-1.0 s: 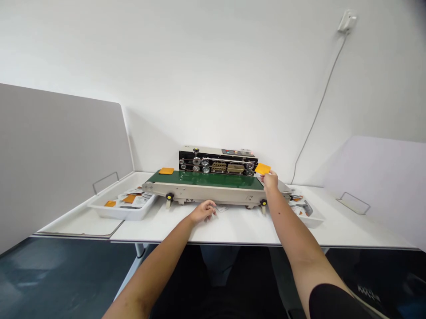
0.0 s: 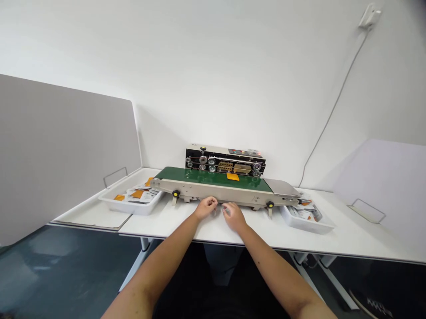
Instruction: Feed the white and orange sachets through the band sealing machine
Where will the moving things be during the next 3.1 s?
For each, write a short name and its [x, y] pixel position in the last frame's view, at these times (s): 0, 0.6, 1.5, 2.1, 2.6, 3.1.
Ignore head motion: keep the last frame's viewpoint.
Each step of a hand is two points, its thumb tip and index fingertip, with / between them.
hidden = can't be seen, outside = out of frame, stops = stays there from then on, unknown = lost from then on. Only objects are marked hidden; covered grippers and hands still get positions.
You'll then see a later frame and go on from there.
white sachet: [220, 207] [219, 214] [223, 213] [254, 173] [254, 168] hidden
right hand: [224, 211]/[220, 206] [219, 220]/[217, 211] [229, 209]/[229, 207] [259, 179]/[260, 176] [257, 174]/[258, 172] unknown

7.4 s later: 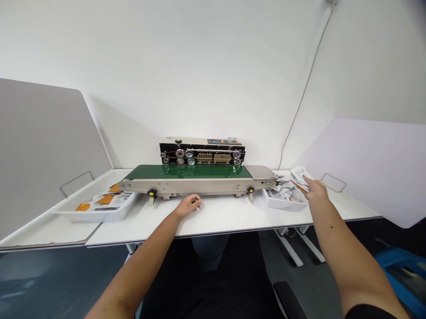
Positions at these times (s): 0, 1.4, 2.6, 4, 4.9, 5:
bunch of white and orange sachets: [301, 176] [200, 202] [203, 212] [198, 214] stops
white sachet: hidden [201, 196] [230, 164] [156, 163] stops
white sachet: hidden hidden [192, 209] [191, 211] [234, 164] [227, 163]
left hand: [203, 201]/[200, 203] [200, 199]/[198, 197] [205, 215]/[206, 204] [202, 206]/[200, 200] stops
right hand: [299, 175]/[305, 175] [206, 204]/[209, 196] [239, 163]/[240, 162] [209, 206]/[208, 201] [241, 159]/[241, 160] [238, 160]/[238, 161]

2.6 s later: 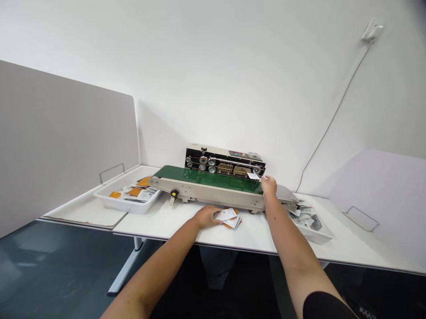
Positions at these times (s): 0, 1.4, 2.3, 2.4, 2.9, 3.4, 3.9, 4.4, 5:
white sachet: [254, 176] [187, 164] [187, 164] [187, 164] [187, 164] hidden hidden hidden hidden
white sachet: [227, 214] [229, 215] [265, 177] [258, 176] [243, 174] stops
left hand: [222, 224]/[223, 212] [221, 214]/[218, 207] [221, 212]/[220, 207] [221, 212]/[220, 208] [220, 220]/[222, 211] [221, 224]/[224, 211] [221, 219]/[224, 209] [222, 214]/[220, 212] [222, 213]/[218, 207]
right hand: [261, 178]/[262, 176] [226, 215]/[225, 210] [263, 174]/[262, 175] [259, 174]/[259, 175] [220, 222]/[217, 210] [222, 225]/[217, 218] [231, 215]/[224, 210] [229, 217]/[225, 209] [233, 216]/[231, 214]

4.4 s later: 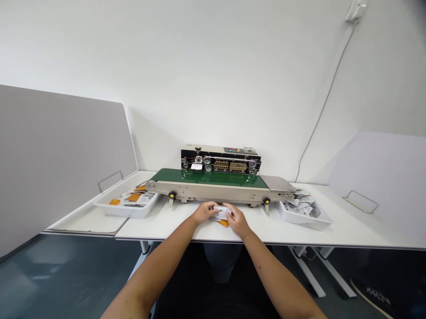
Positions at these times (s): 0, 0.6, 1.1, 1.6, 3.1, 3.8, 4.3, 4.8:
white sachet: [222, 212] [223, 213] [256, 170] [239, 170] [186, 166] [186, 166] [186, 166] hidden
white sachet: hidden hidden hidden hidden hidden [224, 203] [217, 212] [217, 210]
left hand: [220, 211]/[219, 210] [220, 210]/[216, 205] [219, 208]/[216, 202] [218, 213]/[219, 210] [214, 206]/[216, 205] [219, 207]/[216, 203] [217, 207]/[218, 202] [216, 203]/[215, 200]
right hand: [227, 214]/[222, 206] [231, 212]/[230, 210] [259, 172]/[260, 170] [250, 171]/[250, 171] [219, 212]/[219, 212] [224, 204]/[223, 201] [222, 207]/[222, 209] [226, 204]/[227, 207]

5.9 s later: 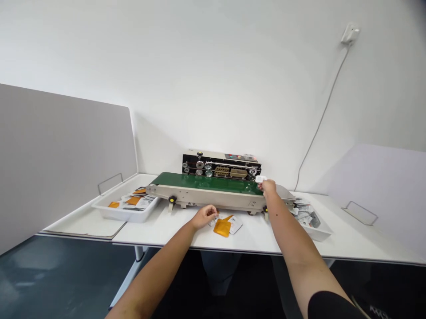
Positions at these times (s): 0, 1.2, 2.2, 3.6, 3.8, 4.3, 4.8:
orange sachet: [222, 228] [215, 216] [224, 209] [273, 176] [272, 180] [251, 178] [179, 177]
left hand: [219, 215]/[216, 214] [215, 219]/[218, 215] [220, 218]/[218, 217] [216, 215]/[216, 211] [216, 215]/[216, 211] [216, 218]/[216, 214] [218, 226]/[220, 214]

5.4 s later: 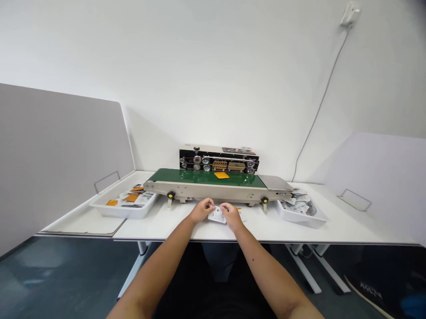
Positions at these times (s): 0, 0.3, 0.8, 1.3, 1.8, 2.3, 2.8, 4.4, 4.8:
white sachet: [217, 215] [217, 214] [220, 198] [224, 169] [224, 169] [224, 169] [224, 169] hidden hidden
white sachet: [238, 217] [238, 217] [238, 217] [238, 217] [236, 213] [246, 210] [225, 209] [221, 215] [221, 210]
orange sachet: [234, 210] [234, 210] [234, 210] [234, 210] [230, 209] [241, 204] [214, 207] [211, 217] [211, 217]

